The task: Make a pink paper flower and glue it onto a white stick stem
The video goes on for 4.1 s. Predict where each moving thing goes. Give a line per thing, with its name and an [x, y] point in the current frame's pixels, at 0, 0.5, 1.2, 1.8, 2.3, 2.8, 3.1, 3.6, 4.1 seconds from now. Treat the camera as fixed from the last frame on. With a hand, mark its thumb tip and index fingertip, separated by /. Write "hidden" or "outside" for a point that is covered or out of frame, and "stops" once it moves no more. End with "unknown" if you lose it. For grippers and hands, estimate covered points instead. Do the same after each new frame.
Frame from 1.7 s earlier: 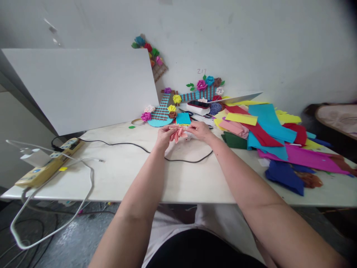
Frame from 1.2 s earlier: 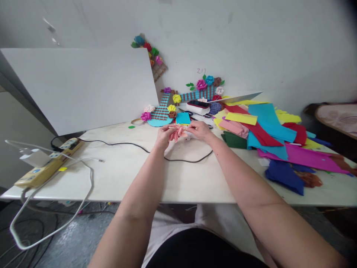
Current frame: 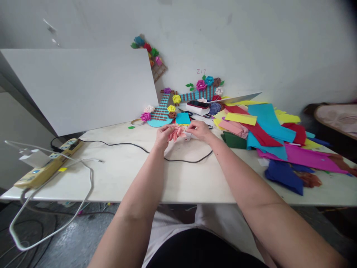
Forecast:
thin wooden skewer: [183, 127] [184, 128] [186, 127] [192, 128] [198, 122] [200, 125] [201, 128] [201, 128] hidden
left hand: [175, 128]/[175, 128] [173, 127]/[172, 127] [170, 126]/[169, 125] [171, 126]/[169, 125] [176, 129]/[173, 124] [177, 131]/[175, 125] [177, 133]/[175, 124] [178, 134]/[174, 125] [179, 135]/[176, 124]
right hand: [185, 130]/[188, 132] [188, 131]/[190, 130] [189, 130]/[192, 131] [194, 130]/[198, 131] [203, 126]/[201, 126] [208, 132]/[203, 130] [207, 134]/[203, 130] [208, 130]/[204, 129] [189, 129]/[188, 130]

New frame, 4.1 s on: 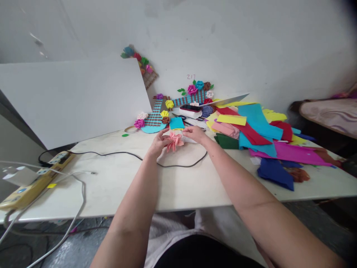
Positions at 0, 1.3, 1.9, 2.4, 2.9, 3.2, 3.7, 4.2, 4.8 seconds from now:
pink paper flower: [175, 141] [176, 137] [179, 129] [181, 127] [180, 127] [179, 126] [176, 128] hidden hidden
long white glue stick: hidden hidden hidden hidden hidden hidden [192, 116] [186, 118] [171, 130]
left hand: [173, 141]/[169, 129] [175, 134]/[173, 127] [178, 125]/[175, 121] [180, 123]/[177, 120] [179, 123]/[175, 120] [178, 123]/[175, 119] [175, 125]/[172, 122] unknown
right hand: [182, 134]/[182, 134] [186, 124]/[184, 127] [201, 123]/[197, 120] unknown

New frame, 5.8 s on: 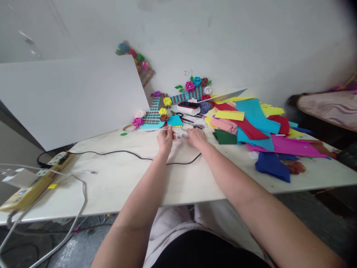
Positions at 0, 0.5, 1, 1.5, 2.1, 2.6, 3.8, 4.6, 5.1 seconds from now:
white hot glue gun: [182, 134] [184, 129] [185, 128] [184, 127] [185, 127] [184, 126] [185, 123] stops
long white glue stick: [156, 130] [163, 129] [165, 133] [165, 132] [166, 128] [164, 129] [157, 128] [167, 127] [165, 127]
left hand: [171, 124]/[173, 131] [171, 123]/[173, 128] [175, 125]/[176, 130] [174, 125]/[175, 129] [169, 122]/[172, 121] [164, 123]/[167, 121] [152, 123]/[156, 123] [169, 121]/[176, 125] [168, 121]/[174, 127]
right hand: [188, 137]/[187, 132] [188, 134]/[189, 132] [186, 131]/[188, 131] [187, 132]/[189, 131] [187, 132]/[189, 131] [186, 132]/[188, 129] [189, 130]/[191, 125] stops

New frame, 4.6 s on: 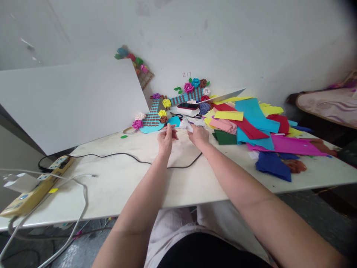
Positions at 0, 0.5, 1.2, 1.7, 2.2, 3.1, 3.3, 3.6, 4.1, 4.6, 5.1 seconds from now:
pink paper flower: [173, 137] [173, 137] [173, 137] [173, 137] [173, 137] [173, 137] [173, 137] [173, 137] [173, 137] [173, 137] [165, 139]
long white glue stick: [167, 129] [165, 129] [172, 144] [185, 149] [190, 154] [187, 156] [188, 156] [186, 155] [192, 149] [210, 148] [197, 149]
left hand: [169, 123]/[175, 126] [168, 123]/[174, 129] [183, 131]/[184, 131] [188, 136]/[189, 133] [186, 137]/[188, 132] [191, 136]/[193, 143] [190, 135]/[192, 142] [189, 135]/[190, 141] [182, 129]/[187, 139] [155, 135]/[155, 136] [160, 138]/[158, 140]
right hand: [189, 131]/[191, 127] [189, 132]/[191, 128] [190, 131]/[190, 128] [191, 130]/[192, 124] [193, 127]/[194, 120] [193, 126]/[194, 117] [193, 127]/[193, 118] [194, 128]/[193, 118] [191, 129]/[190, 122] [188, 128]/[187, 123] [186, 131]/[185, 125]

